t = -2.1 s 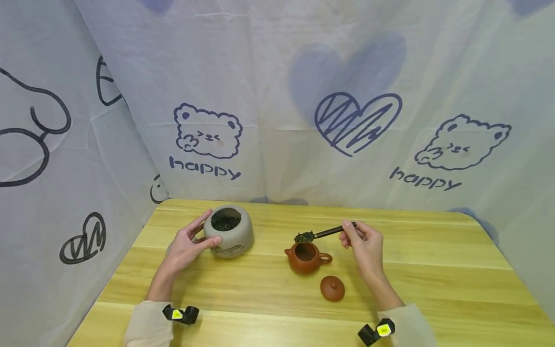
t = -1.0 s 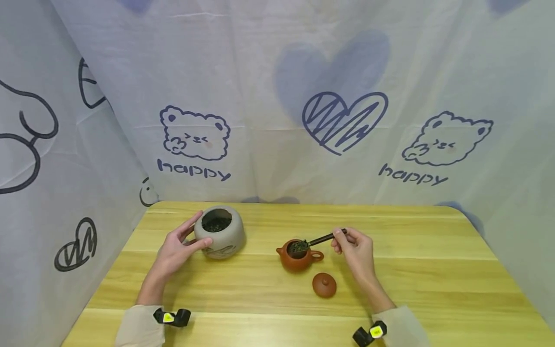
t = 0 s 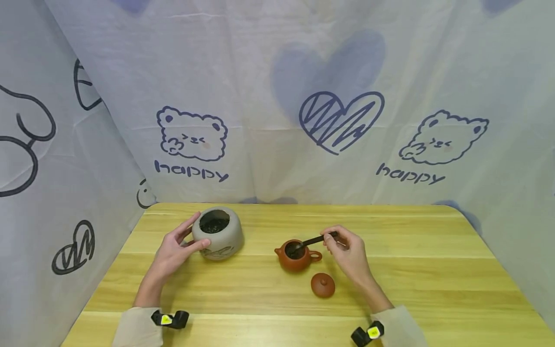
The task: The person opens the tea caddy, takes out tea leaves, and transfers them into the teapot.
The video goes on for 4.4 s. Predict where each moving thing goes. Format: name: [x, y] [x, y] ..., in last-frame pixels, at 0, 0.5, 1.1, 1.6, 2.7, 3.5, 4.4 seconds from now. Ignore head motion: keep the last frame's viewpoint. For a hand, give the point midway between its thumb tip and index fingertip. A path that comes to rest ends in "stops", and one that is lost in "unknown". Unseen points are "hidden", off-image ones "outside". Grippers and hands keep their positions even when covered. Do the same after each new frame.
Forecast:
dark wooden tea scoop: [313, 241] [314, 238] [300, 233] [268, 216] [227, 210] [226, 215] [227, 219]
right hand: [319, 232] [324, 226] [310, 218] [279, 206] [229, 203] [226, 213] [230, 210]

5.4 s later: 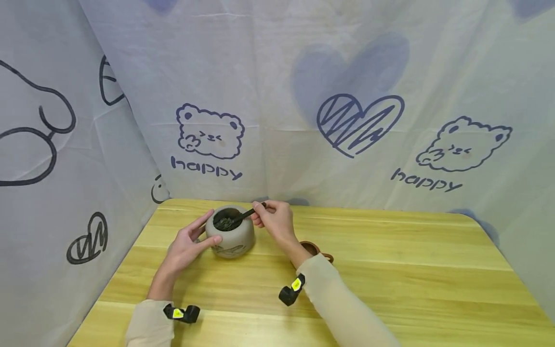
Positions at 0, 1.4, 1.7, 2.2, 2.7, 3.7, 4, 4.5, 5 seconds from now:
dark wooden tea scoop: [243, 216] [251, 211] [257, 210] [272, 211] [291, 212] [317, 226] [322, 231] [328, 239] [329, 244]
right hand: [253, 205] [265, 200] [271, 200] [284, 201] [304, 202] [330, 216] [336, 223] [340, 230] [341, 234]

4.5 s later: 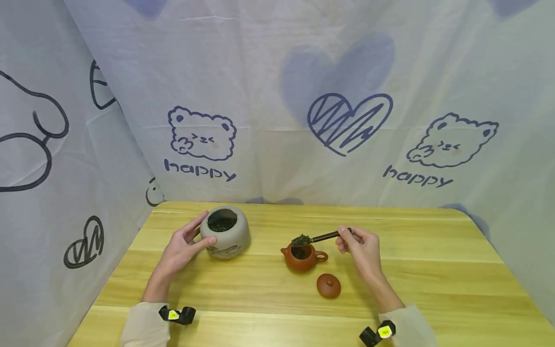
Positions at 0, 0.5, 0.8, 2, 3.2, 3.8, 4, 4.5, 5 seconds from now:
dark wooden tea scoop: [322, 237] [323, 242] [322, 243] [318, 242] [321, 243] [322, 245] [324, 243] [331, 236] [357, 234]
right hand: [334, 228] [334, 231] [333, 233] [323, 237] [327, 235] [329, 236] [332, 234] [340, 228] [364, 233]

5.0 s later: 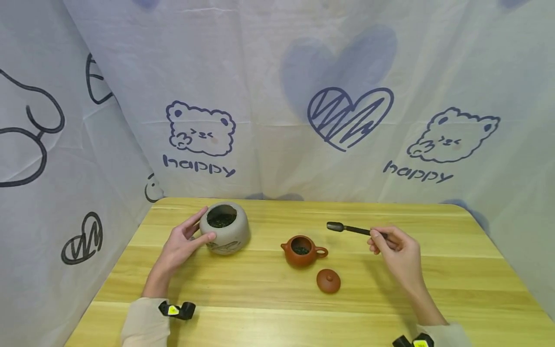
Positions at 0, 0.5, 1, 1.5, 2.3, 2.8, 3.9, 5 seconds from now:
dark wooden tea scoop: [357, 230] [360, 242] [360, 252] [360, 256] stops
right hand: [364, 229] [365, 242] [365, 255] [364, 263] [361, 265] [359, 264] [347, 252] [323, 270]

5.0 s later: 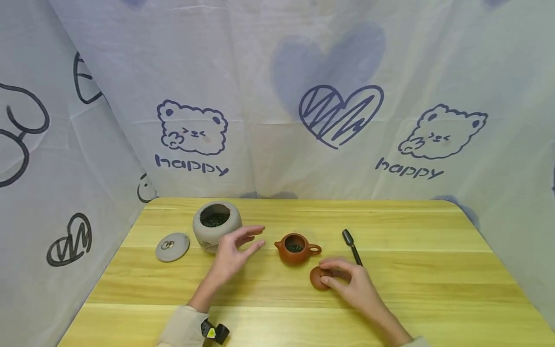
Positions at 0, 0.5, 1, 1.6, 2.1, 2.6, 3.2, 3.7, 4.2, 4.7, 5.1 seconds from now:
red clay teapot lid: [320, 278] [320, 278] [316, 267] [306, 250] [298, 245] [294, 243] stops
left hand: [263, 232] [274, 238] [281, 239] [280, 239] [280, 238] [279, 238] [280, 238] [279, 238] [276, 235] [257, 221] [227, 212]
right hand: [316, 267] [315, 269] [312, 259] [303, 243] [295, 237] [290, 232] [289, 235] [290, 235] [292, 230] [284, 224] [270, 219]

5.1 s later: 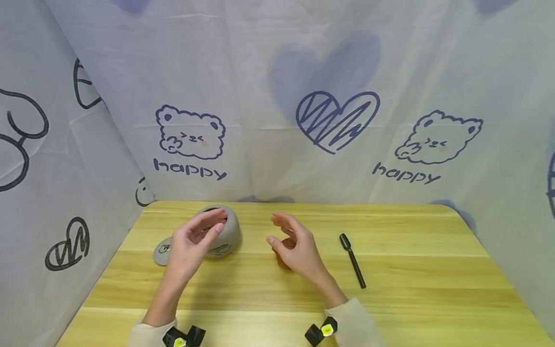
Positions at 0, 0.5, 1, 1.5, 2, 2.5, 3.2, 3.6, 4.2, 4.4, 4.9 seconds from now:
grey ceramic tea caddy lid: [164, 252] [164, 252] [164, 252] [164, 252] [172, 250] [170, 250] [167, 247] [164, 240] [168, 233] [171, 231] [182, 228]
left hand: [224, 216] [179, 213] [171, 223] [169, 239] [169, 243] [169, 242] [166, 238] [164, 232] [166, 225] [169, 222] [179, 220]
right hand: [268, 223] [245, 221] [235, 220] [229, 224] stops

